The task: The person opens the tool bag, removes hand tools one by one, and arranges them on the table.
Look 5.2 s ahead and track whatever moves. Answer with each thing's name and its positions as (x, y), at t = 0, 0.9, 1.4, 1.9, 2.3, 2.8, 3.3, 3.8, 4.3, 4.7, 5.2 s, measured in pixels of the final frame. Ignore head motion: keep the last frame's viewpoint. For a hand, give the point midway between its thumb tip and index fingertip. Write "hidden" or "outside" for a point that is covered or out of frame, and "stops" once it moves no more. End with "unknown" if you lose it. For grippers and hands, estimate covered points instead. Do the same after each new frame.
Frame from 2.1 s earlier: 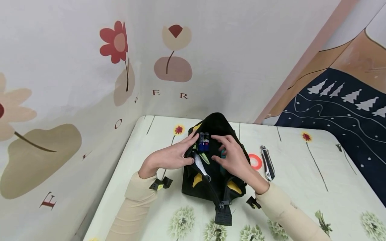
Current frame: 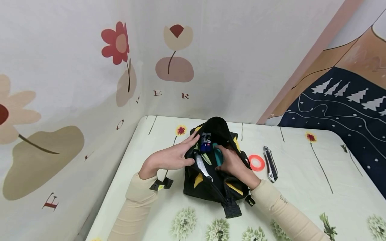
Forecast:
teal utility knife: (218, 157) (217, 152) (215, 147) (217, 147) (222, 148) (232, 148) (254, 148) (271, 151) (280, 156) (282, 160) (283, 163)
right hand: (210, 157) (209, 156) (207, 152) (208, 149) (213, 148) (224, 148) (247, 146) (264, 149) (274, 153) (276, 158) (276, 161)

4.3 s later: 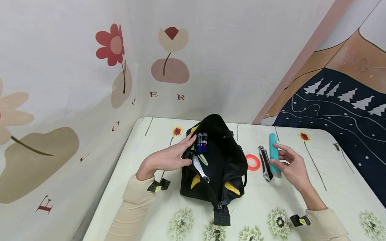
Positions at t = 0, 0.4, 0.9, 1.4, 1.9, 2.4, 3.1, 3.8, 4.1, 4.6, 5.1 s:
teal utility knife: (274, 155) (277, 159) (277, 162) (277, 164) stops
right hand: (269, 152) (271, 157) (271, 160) (270, 163) (272, 163) (273, 163) (273, 154) (255, 142) (242, 139) (218, 135) (202, 138)

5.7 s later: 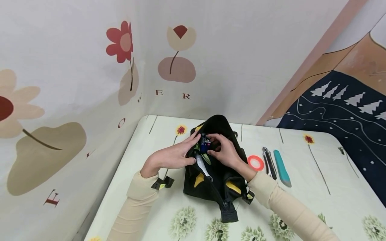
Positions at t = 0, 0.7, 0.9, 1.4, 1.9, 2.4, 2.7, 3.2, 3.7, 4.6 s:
blue and white glue stick: (208, 143) (208, 144) (208, 144) (210, 144) (213, 144) (212, 145) (212, 145) (214, 148) (214, 150) (216, 147)
right hand: (202, 144) (200, 146) (201, 145) (203, 144) (207, 143) (207, 143) (206, 144) (207, 147) (209, 150) (211, 146)

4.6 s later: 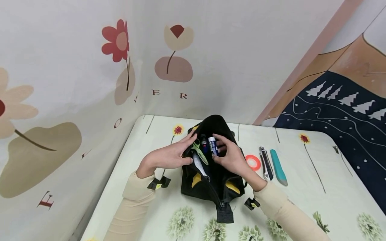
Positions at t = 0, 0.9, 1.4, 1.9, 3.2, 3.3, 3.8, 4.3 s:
blue and white glue stick: (213, 147) (251, 136) (272, 145) (288, 156) (286, 166) stops
right hand: (209, 146) (250, 131) (272, 140) (286, 152) (282, 159) (283, 158) (286, 147) (269, 132)

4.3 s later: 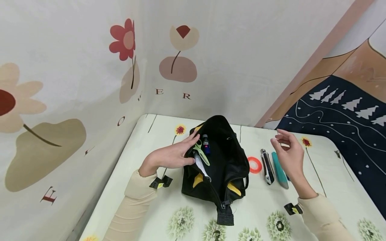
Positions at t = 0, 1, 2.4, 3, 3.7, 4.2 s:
right hand: (271, 135) (226, 119) (201, 140) (200, 143) (200, 145) (202, 146)

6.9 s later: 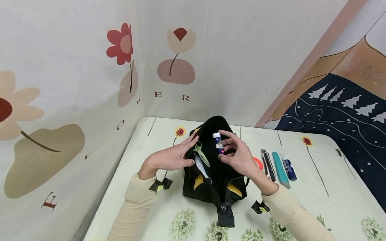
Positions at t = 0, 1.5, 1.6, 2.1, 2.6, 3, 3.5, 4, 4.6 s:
blue and white glue stick: (219, 145) (274, 147) (277, 147) (292, 151) (301, 156) (302, 161) (301, 167) (299, 169) (299, 170)
right hand: (215, 144) (270, 143) (273, 145) (290, 149) (299, 154) (300, 158) (299, 163) (297, 166) (302, 161)

